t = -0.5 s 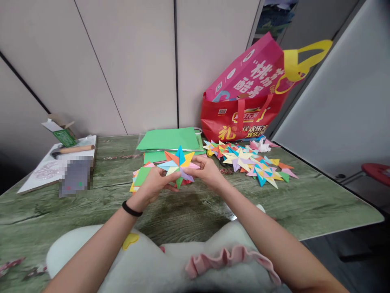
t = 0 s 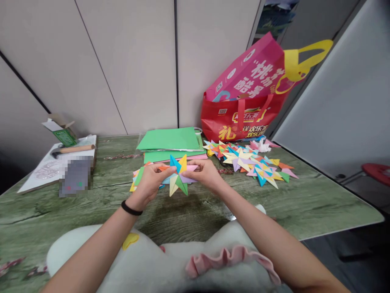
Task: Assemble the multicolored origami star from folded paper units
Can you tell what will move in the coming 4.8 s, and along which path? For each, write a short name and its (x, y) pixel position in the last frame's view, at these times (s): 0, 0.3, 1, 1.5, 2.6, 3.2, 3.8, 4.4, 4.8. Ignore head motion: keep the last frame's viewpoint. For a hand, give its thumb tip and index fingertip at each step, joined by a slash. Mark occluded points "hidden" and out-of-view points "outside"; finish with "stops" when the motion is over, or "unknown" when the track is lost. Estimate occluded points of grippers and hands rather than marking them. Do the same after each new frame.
multicolored eight-point origami star: (179, 174) (178, 174) (180, 172) (179, 172) (175, 169) (177, 168) stops
left hand: (178, 168)/(175, 173) (178, 168)/(174, 171) (180, 168)/(177, 170) (180, 171)/(176, 172) (176, 166)/(172, 168) (177, 166)/(173, 169) (174, 162)/(172, 163) (179, 170)/(177, 169) (179, 169)/(176, 169)
right hand: (182, 175)/(182, 168) (180, 175)/(181, 169) (183, 173)/(185, 163) (180, 171)/(181, 170) (178, 173)/(186, 174) (180, 170)/(186, 171) (180, 169)/(183, 172) (182, 166)/(195, 171) (182, 165)/(194, 171)

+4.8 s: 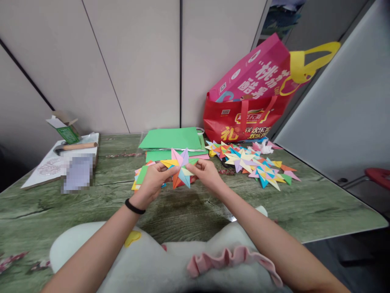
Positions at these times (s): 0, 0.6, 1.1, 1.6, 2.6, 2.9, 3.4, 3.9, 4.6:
right hand: (185, 165)/(196, 171) (180, 171)/(189, 175) (180, 174)/(187, 175) (181, 172)/(184, 174) (180, 173)/(186, 175) (180, 172)/(185, 173) (182, 169)/(187, 172) (182, 170)/(187, 171) (183, 167)/(191, 174)

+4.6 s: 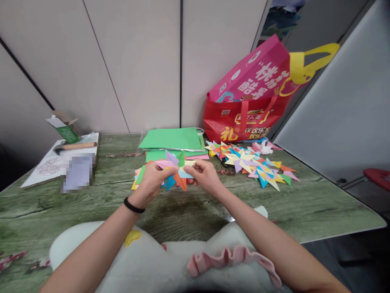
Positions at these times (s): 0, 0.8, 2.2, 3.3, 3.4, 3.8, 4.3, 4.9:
left hand: (180, 169)/(175, 169) (182, 172)/(180, 172) (179, 162)/(183, 167) (177, 165)/(168, 174) (177, 165)/(168, 174) (180, 168)/(175, 171) (180, 170)/(177, 169) (180, 172)/(183, 167)
right hand: (183, 167)/(191, 174) (181, 171)/(189, 174) (193, 169)/(183, 165) (184, 171)/(180, 165) (183, 172)/(180, 165) (181, 177)/(180, 165) (187, 166)/(186, 160) (188, 166)/(189, 164)

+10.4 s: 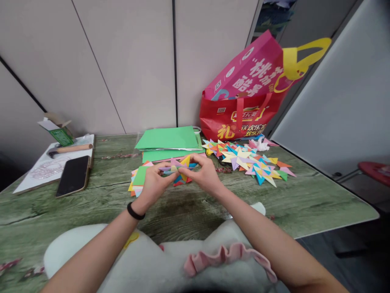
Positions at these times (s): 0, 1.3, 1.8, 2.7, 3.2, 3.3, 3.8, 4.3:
left hand: (180, 171)/(180, 168) (183, 178)/(180, 179) (178, 173)/(181, 170) stops
right hand: (179, 168)/(183, 163) (181, 176)/(185, 162) (184, 168)/(183, 167) (181, 170)/(180, 170) (180, 169)/(182, 169) (180, 169)/(182, 170) (180, 169)/(178, 170) (179, 169)/(177, 170)

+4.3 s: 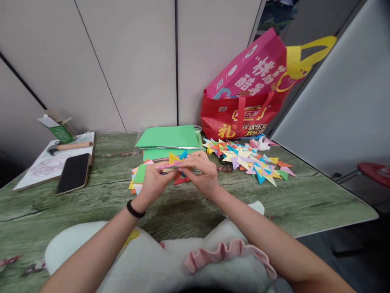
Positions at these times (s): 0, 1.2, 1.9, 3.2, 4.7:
right hand: (180, 167)/(178, 168) (180, 166)/(180, 167) (179, 168)/(189, 161) (180, 170)/(183, 155) (184, 165)/(187, 155)

